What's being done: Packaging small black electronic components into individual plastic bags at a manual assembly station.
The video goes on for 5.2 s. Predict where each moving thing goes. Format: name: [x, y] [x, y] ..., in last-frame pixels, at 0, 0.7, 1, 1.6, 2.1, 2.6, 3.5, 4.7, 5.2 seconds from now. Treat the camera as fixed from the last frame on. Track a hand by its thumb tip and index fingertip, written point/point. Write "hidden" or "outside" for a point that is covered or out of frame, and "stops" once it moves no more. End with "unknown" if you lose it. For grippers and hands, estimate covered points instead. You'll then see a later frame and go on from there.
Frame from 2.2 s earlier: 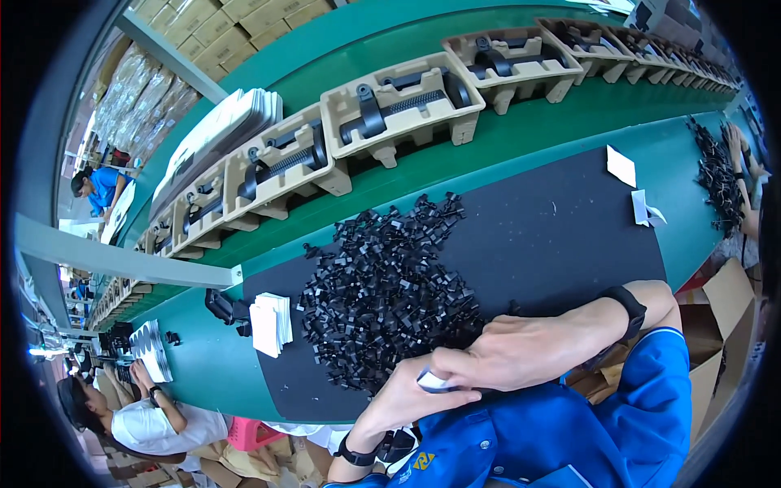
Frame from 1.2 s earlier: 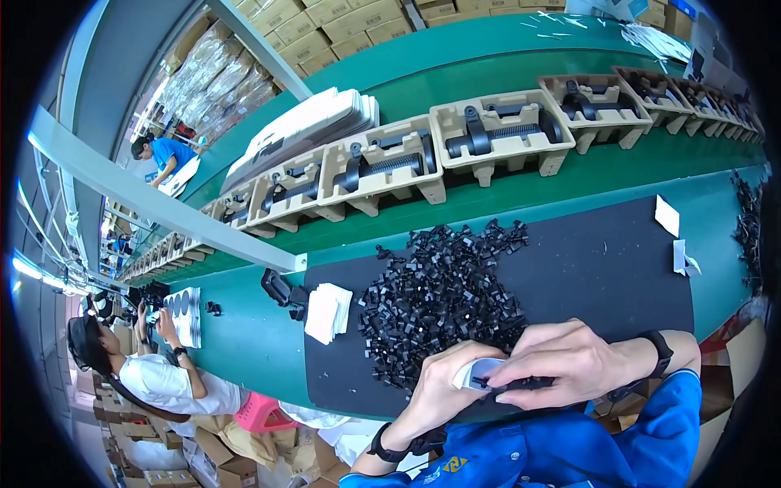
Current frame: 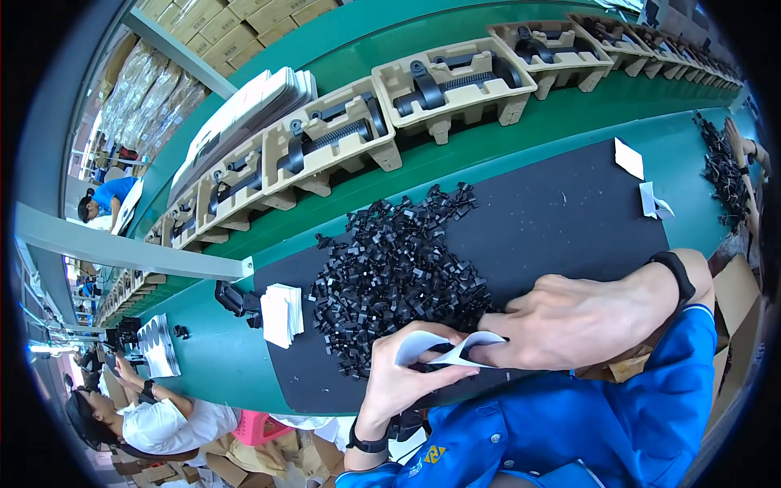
small white bag: [466, 350] [455, 343] [451, 333] [471, 348] [574, 264] [604, 39] hidden hidden hidden
small white bag: [412, 346] [398, 336] [392, 327] [424, 351] [432, 294] [370, 262] [472, 324] [421, 358] [425, 376]
small black clip: hidden hidden hidden hidden hidden hidden hidden [453, 258] [464, 273]
left hand: [471, 370]/[465, 345] [437, 345]/[431, 316] [433, 339]/[419, 305] [470, 348]/[462, 325] [435, 291]/[442, 281] [374, 250]/[388, 251] [481, 319]/[500, 311] [448, 348]/[439, 332] [457, 371]/[451, 354]
right hand: [518, 358]/[483, 345] [490, 335]/[467, 329] [486, 336]/[455, 326] [496, 348]/[492, 333] [596, 235]/[593, 231] [609, 43]/[617, 44] [486, 312]/[467, 289] [459, 267]/[460, 249] [472, 281]/[475, 273]

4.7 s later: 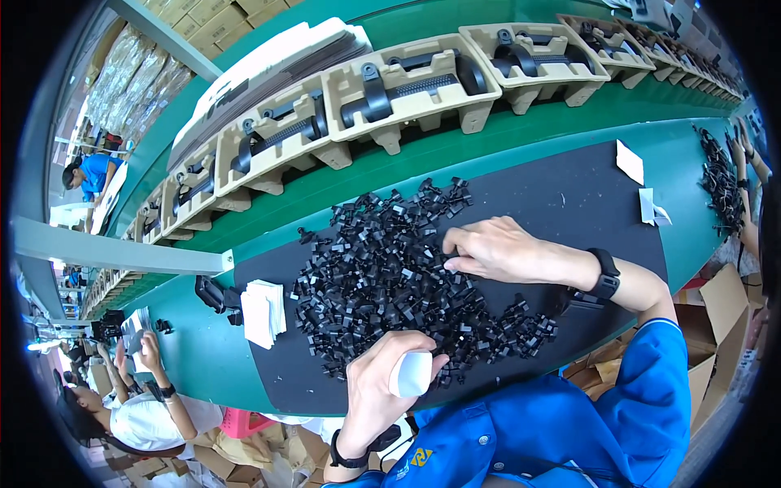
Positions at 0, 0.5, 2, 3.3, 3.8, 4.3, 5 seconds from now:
small white bag: [411, 373] [415, 394] [423, 402] [433, 412] [444, 395] [442, 393] [602, 99]
small black clip: [447, 257] [458, 276] hidden hidden hidden hidden hidden
left hand: [441, 362]/[431, 345] [451, 388]/[445, 371] [437, 416]/[443, 379] [428, 408]/[446, 374] [434, 396]/[452, 364] [437, 396]/[443, 360] [360, 279]/[409, 291]
right hand: [453, 268]/[455, 247] [468, 285]/[471, 275] [459, 422]/[445, 412] [463, 404]/[446, 407] [491, 392]/[461, 398] [467, 392]/[464, 377] [624, 107]/[629, 101]

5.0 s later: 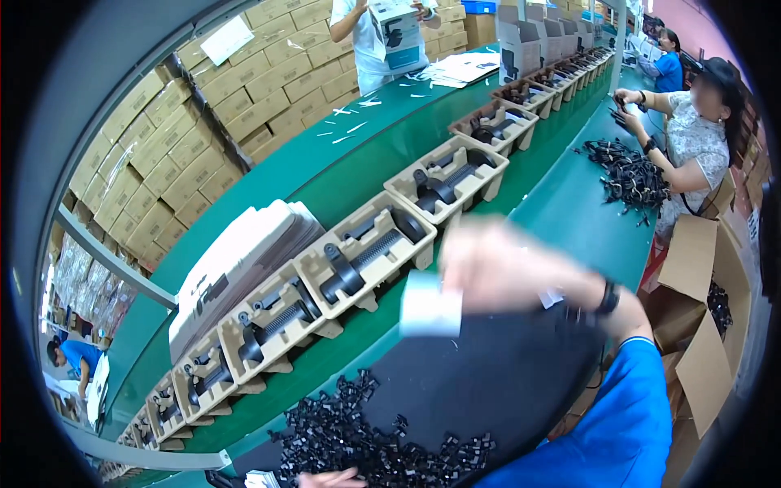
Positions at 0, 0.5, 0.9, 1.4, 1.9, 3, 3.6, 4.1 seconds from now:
small white bag: [431, 305] [482, 157] hidden hidden hidden hidden hidden hidden
left hand: [305, 476]/[339, 473] outside outside/[252, 473] outside outside outside outside/[387, 474] outside
right hand: [456, 296]/[460, 286] [493, 152]/[498, 149] [225, 216]/[236, 185] [488, 348]/[475, 333] outside outside outside outside

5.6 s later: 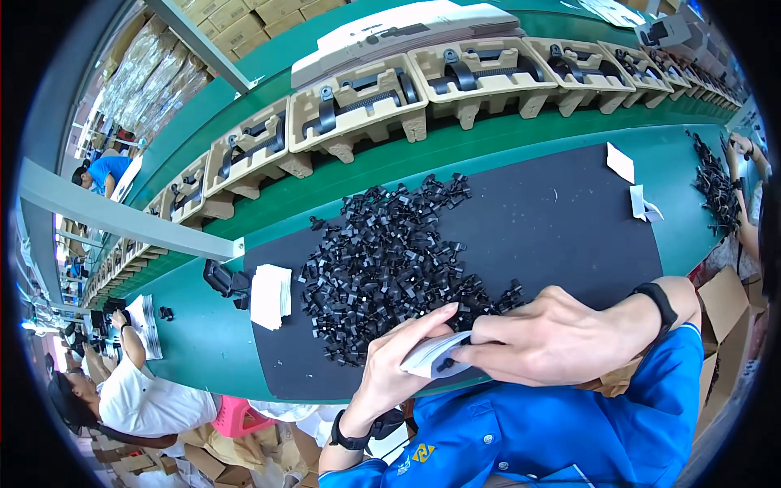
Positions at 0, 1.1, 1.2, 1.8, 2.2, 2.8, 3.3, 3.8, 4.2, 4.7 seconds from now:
bunch of small white bags: [423, 356] [399, 315] [398, 305] [494, 300] [448, 205] [456, 220] [521, 253] [507, 304] [491, 303] [467, 313]
small white bag: [451, 356] [454, 338] [451, 328] [536, 300] [644, 48] hidden hidden hidden hidden hidden
left hand: [450, 358]/[450, 303] [435, 328]/[392, 274] [427, 319]/[404, 265] [520, 290]/[503, 265] [466, 209]/[452, 202] [470, 213]/[456, 208] [527, 266]/[530, 250] [519, 308]/[521, 282] [510, 316]/[508, 293] [503, 344]/[498, 296]
right hand: [493, 362]/[466, 344] [491, 319]/[467, 321] [490, 305]/[463, 315] [547, 300]/[546, 291] [651, 56]/[656, 56] [631, 56]/[638, 41] [533, 300]/[535, 243] [517, 330]/[526, 273] [515, 297]/[513, 275] [513, 307]/[499, 301]

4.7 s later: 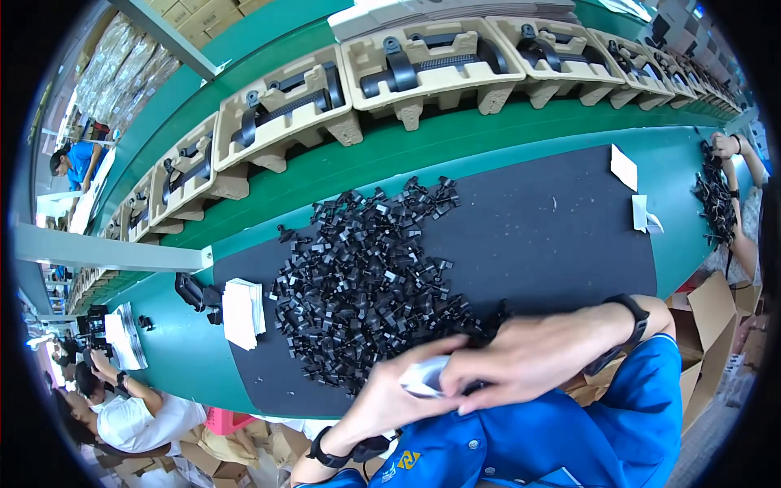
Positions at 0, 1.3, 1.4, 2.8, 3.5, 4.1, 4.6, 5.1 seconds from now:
bunch of small white bags: [423, 377] [390, 392] [388, 396] [438, 299] [378, 300] [436, 369] [422, 398] [390, 397]
small white bag: hidden [450, 392] [449, 402] [611, 204] hidden hidden hidden hidden
left hand: [465, 404]/[464, 347] [447, 396]/[362, 325] [448, 401]/[366, 328] [495, 296]/[411, 232] [428, 290]/[350, 240] [459, 368]/[460, 332] [456, 423]/[451, 370] [426, 413]/[392, 342]
right hand: [474, 384]/[457, 379] [494, 391]/[473, 371] [490, 390]/[472, 368] [631, 179]/[632, 178] [635, 54]/[643, 45] [453, 384]/[441, 344] [451, 431]/[448, 413] [460, 287]/[432, 279]

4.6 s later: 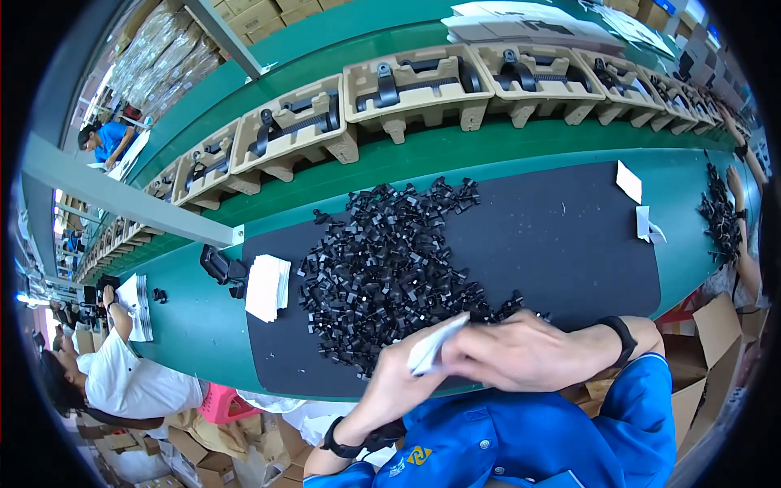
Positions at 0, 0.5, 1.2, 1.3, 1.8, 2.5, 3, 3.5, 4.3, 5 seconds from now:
bunch of small white bags: [436, 344] [406, 345] [416, 368] [418, 376] [404, 339] [402, 345] [398, 329] [428, 325] [451, 177] [507, 238]
small white bag: hidden hidden [438, 367] [441, 377] [443, 336] [464, 338] [456, 346] [478, 327] [632, 68] hidden
small black clip: hidden [441, 238] [446, 373] [441, 388] hidden hidden hidden hidden hidden hidden
left hand: [465, 376]/[462, 326] [437, 365]/[412, 294] [446, 373]/[418, 308] [448, 373]/[424, 307] [444, 353]/[366, 274] [440, 343]/[371, 276] [438, 347]/[388, 275] [473, 337]/[408, 258] [490, 177]/[446, 150] [500, 244]/[491, 227]
right hand: [462, 371]/[460, 353] [473, 256]/[450, 245] [482, 357]/[472, 341] [480, 387]/[467, 373] [472, 363]/[453, 343] [483, 352]/[468, 328] [493, 337]/[472, 336] [506, 338]/[500, 322] [635, 71]/[640, 73] [528, 267]/[520, 180]

